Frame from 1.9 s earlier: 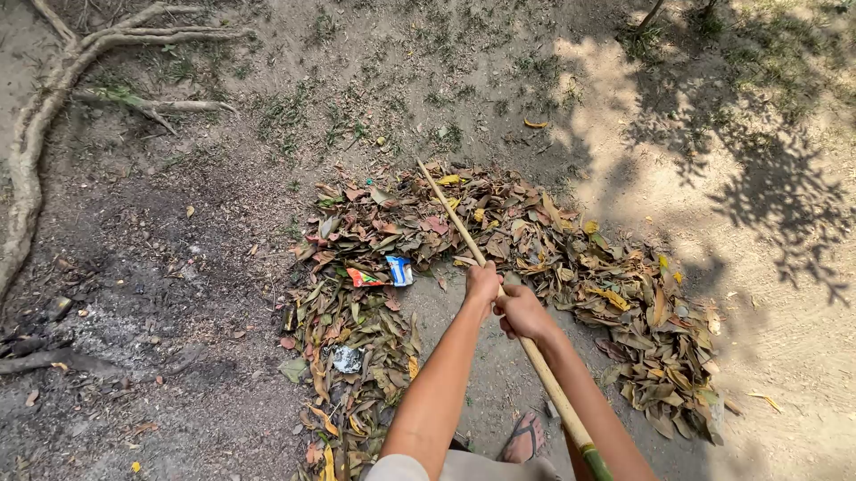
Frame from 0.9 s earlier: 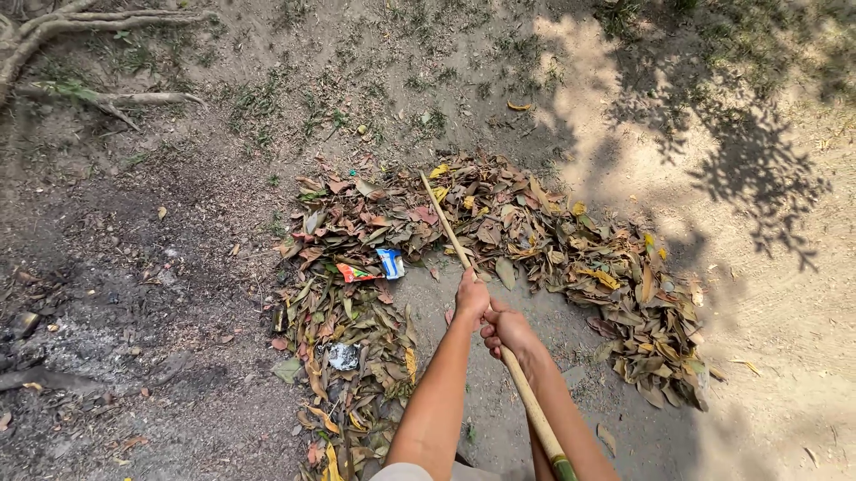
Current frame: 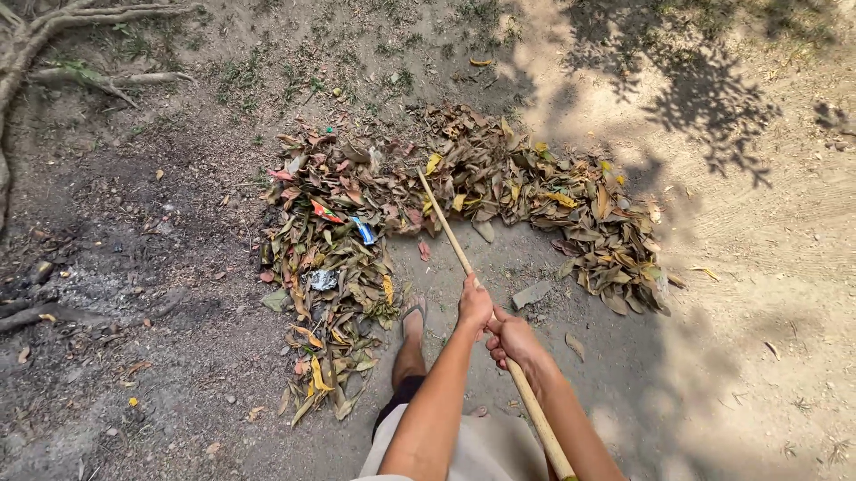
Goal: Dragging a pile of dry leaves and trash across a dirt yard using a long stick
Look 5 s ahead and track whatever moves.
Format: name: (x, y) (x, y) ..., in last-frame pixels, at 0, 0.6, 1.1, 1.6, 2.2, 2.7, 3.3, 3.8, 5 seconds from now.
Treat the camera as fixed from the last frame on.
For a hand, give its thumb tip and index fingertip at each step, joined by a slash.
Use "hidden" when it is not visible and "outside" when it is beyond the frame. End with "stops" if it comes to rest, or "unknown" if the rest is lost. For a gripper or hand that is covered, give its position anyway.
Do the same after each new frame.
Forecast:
long bamboo stick: (495, 329) (529, 254) (510, 164) (513, 173) (523, 258) (544, 338) (580, 277) (571, 211) (566, 357)
pile of dry leaves and trash: (428, 200) (439, 192) (439, 192) (452, 116) (447, 164) (452, 210) (476, 186) (475, 141) (473, 212)
left hand: (479, 287)/(474, 273) (516, 202)/(504, 188) (502, 115)/(487, 114) (515, 130)/(503, 138) (524, 233)/(511, 227) (552, 319)/(533, 302) (585, 220)/(562, 211) (576, 155)/(559, 155) (573, 334)/(566, 329)
right hand: (487, 320)/(492, 303) (521, 238)/(523, 223) (499, 139)/(505, 135) (506, 157)/(511, 157) (521, 249)/(524, 243) (548, 349)/(548, 332) (573, 253)/(575, 241) (563, 177)/(567, 176) (573, 367)/(574, 350)

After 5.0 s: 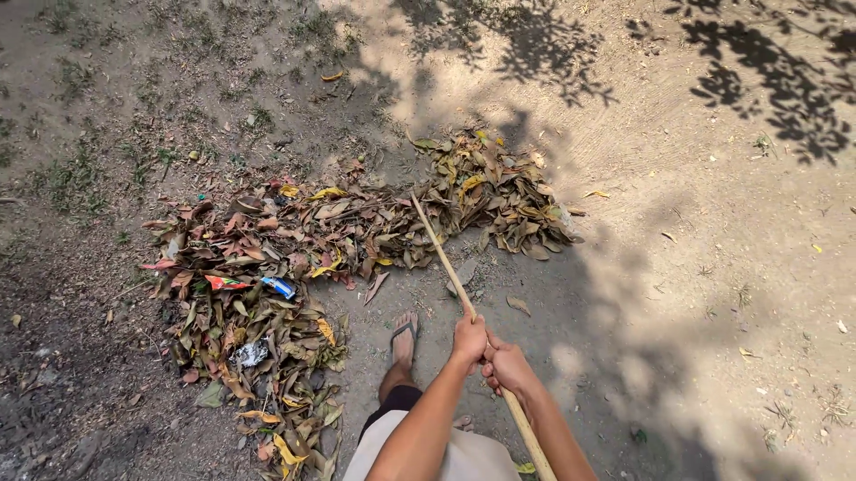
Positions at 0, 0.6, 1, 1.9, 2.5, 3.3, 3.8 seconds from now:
long bamboo stick: (483, 341) (489, 280) (483, 209) (498, 296) (512, 373) (521, 221) (526, 211)
pile of dry leaves and trash: (341, 243) (349, 214) (350, 173) (355, 215) (355, 256) (373, 182) (377, 177)
left hand: (483, 315)/(479, 311) (485, 248)/(468, 240) (475, 150)/(462, 152) (497, 259)/(486, 255) (515, 337)/(500, 322) (523, 165)/(509, 163) (530, 153)/(517, 154)
right hand: (486, 351)/(486, 332) (483, 277)/(486, 262) (469, 179)/(472, 176) (491, 282)/(492, 270) (507, 365)/(508, 348) (512, 195)/(515, 191) (518, 177)/(521, 177)

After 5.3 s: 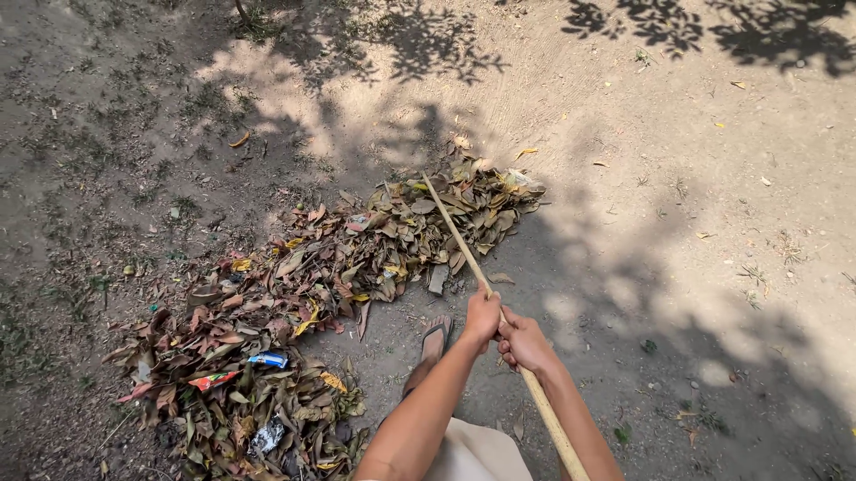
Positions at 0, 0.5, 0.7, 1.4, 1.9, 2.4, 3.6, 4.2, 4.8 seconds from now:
long bamboo stick: (506, 329) (505, 219) (502, 199) (507, 214) (506, 295) (513, 383) (464, 211) (467, 264) (480, 401)
pile of dry leaves and trash: (314, 283) (337, 219) (339, 198) (342, 203) (330, 243) (315, 296) (321, 208) (318, 231) (313, 302)
left hand: (504, 298)/(489, 287) (500, 171)/(500, 181) (501, 150)/(499, 157) (509, 172)/(501, 175) (512, 270)/(505, 269) (517, 370)/(508, 352) (462, 162)/(456, 166) (468, 230)/(458, 225) (482, 387)/(472, 366)
right hand: (503, 328)/(504, 312) (494, 192)/(499, 185) (494, 166)/(501, 162) (500, 187)/(501, 182) (504, 292)/(506, 276) (511, 403)/(502, 379) (452, 181)/(457, 177) (460, 256)/(466, 248) (477, 423)/(480, 390)

